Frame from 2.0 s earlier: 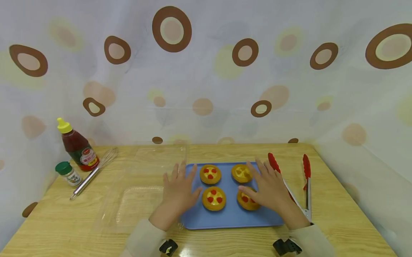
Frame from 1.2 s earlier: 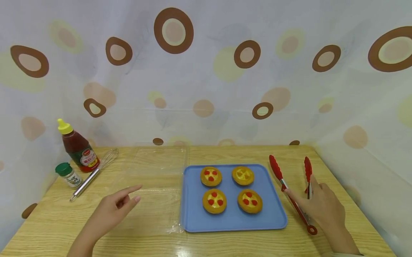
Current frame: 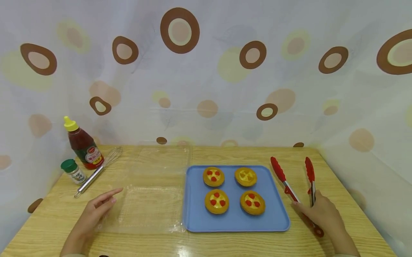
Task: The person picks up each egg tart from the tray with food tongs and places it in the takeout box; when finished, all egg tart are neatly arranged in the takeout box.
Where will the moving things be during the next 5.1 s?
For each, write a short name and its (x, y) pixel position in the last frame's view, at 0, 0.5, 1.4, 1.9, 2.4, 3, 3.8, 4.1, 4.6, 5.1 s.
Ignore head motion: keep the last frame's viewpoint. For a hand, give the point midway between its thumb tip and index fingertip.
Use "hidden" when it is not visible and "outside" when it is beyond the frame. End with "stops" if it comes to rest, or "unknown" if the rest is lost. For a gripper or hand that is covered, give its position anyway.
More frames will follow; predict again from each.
red-tipped metal food tongs: (292, 194) (291, 193) (289, 179) (262, 184) (246, 185) (238, 183) (236, 186) (236, 188) (238, 187) (222, 185)
egg tart with red topping: (214, 177) (214, 177) (214, 177) (214, 177) (214, 177) (214, 177) (214, 177) (213, 175) (214, 172) (198, 168)
right hand: (303, 196) (301, 196) (305, 178) (279, 176) (261, 177) (252, 175) (251, 178) (250, 179) (253, 179) (242, 177)

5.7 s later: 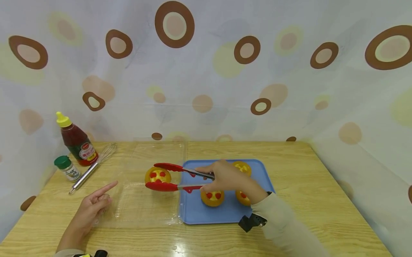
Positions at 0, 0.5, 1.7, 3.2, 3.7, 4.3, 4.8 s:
red-tipped metal food tongs: (187, 188) (167, 191) (160, 197) (214, 191) (245, 185) (263, 183) (265, 182)
egg tart with red topping: (158, 176) (142, 184) (136, 188) stops
right hand: (202, 178) (184, 181) (176, 185) (231, 181) (261, 178) (277, 176) (279, 175)

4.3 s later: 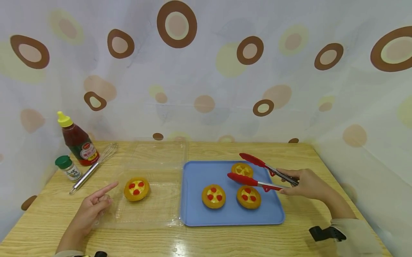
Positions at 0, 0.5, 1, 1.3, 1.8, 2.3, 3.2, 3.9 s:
red-tipped metal food tongs: (265, 185) (267, 184) (267, 184) (268, 184) (253, 180) (223, 188) (188, 199) (183, 196)
egg tart with yellow topping: (242, 171) (242, 171) (242, 171) (242, 170) (225, 165) (192, 176) (161, 189) (162, 187)
right hand: (280, 178) (281, 177) (281, 178) (281, 179) (268, 174) (239, 180) (204, 189) (198, 185)

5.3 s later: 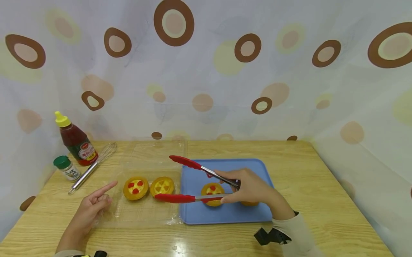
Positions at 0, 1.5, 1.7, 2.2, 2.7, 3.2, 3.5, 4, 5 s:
red-tipped metal food tongs: (203, 198) (244, 207) (244, 204) (243, 203) (243, 202) (242, 195) (235, 192) (198, 201) (164, 208)
egg tart with red topping: (212, 194) (212, 194) (212, 194) (213, 193) (212, 192) (211, 183) (201, 179) (163, 194) (133, 205)
right hand: (221, 184) (257, 193) (256, 192) (255, 193) (255, 193) (257, 187) (250, 185) (215, 191) (182, 194)

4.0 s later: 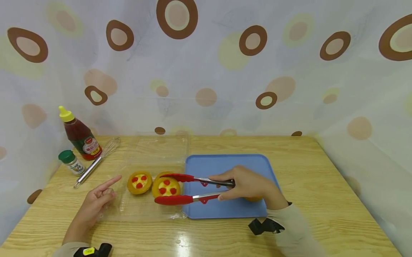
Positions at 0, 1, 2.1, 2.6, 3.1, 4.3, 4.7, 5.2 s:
red-tipped metal food tongs: (201, 197) (167, 203) (162, 202) (166, 201) (188, 206) (265, 206) (275, 210) (279, 208)
egg tart with red topping: (167, 189) (137, 200) (134, 201) stops
right hand: (218, 187) (185, 190) (180, 190) (186, 188) (208, 189) (282, 194) (292, 199) (294, 202)

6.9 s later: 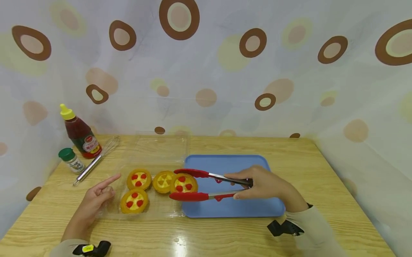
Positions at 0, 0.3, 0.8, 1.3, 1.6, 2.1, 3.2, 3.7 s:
red-tipped metal food tongs: (216, 195) (200, 196) (192, 198) (190, 196) (189, 197) (193, 199) (265, 191) (289, 176)
egg tart with red topping: (184, 186) (170, 191) (164, 196) (164, 196) (164, 197) (165, 200) stops
right hand: (233, 184) (216, 185) (207, 186) (205, 185) (205, 186) (209, 186) (283, 184) (305, 178)

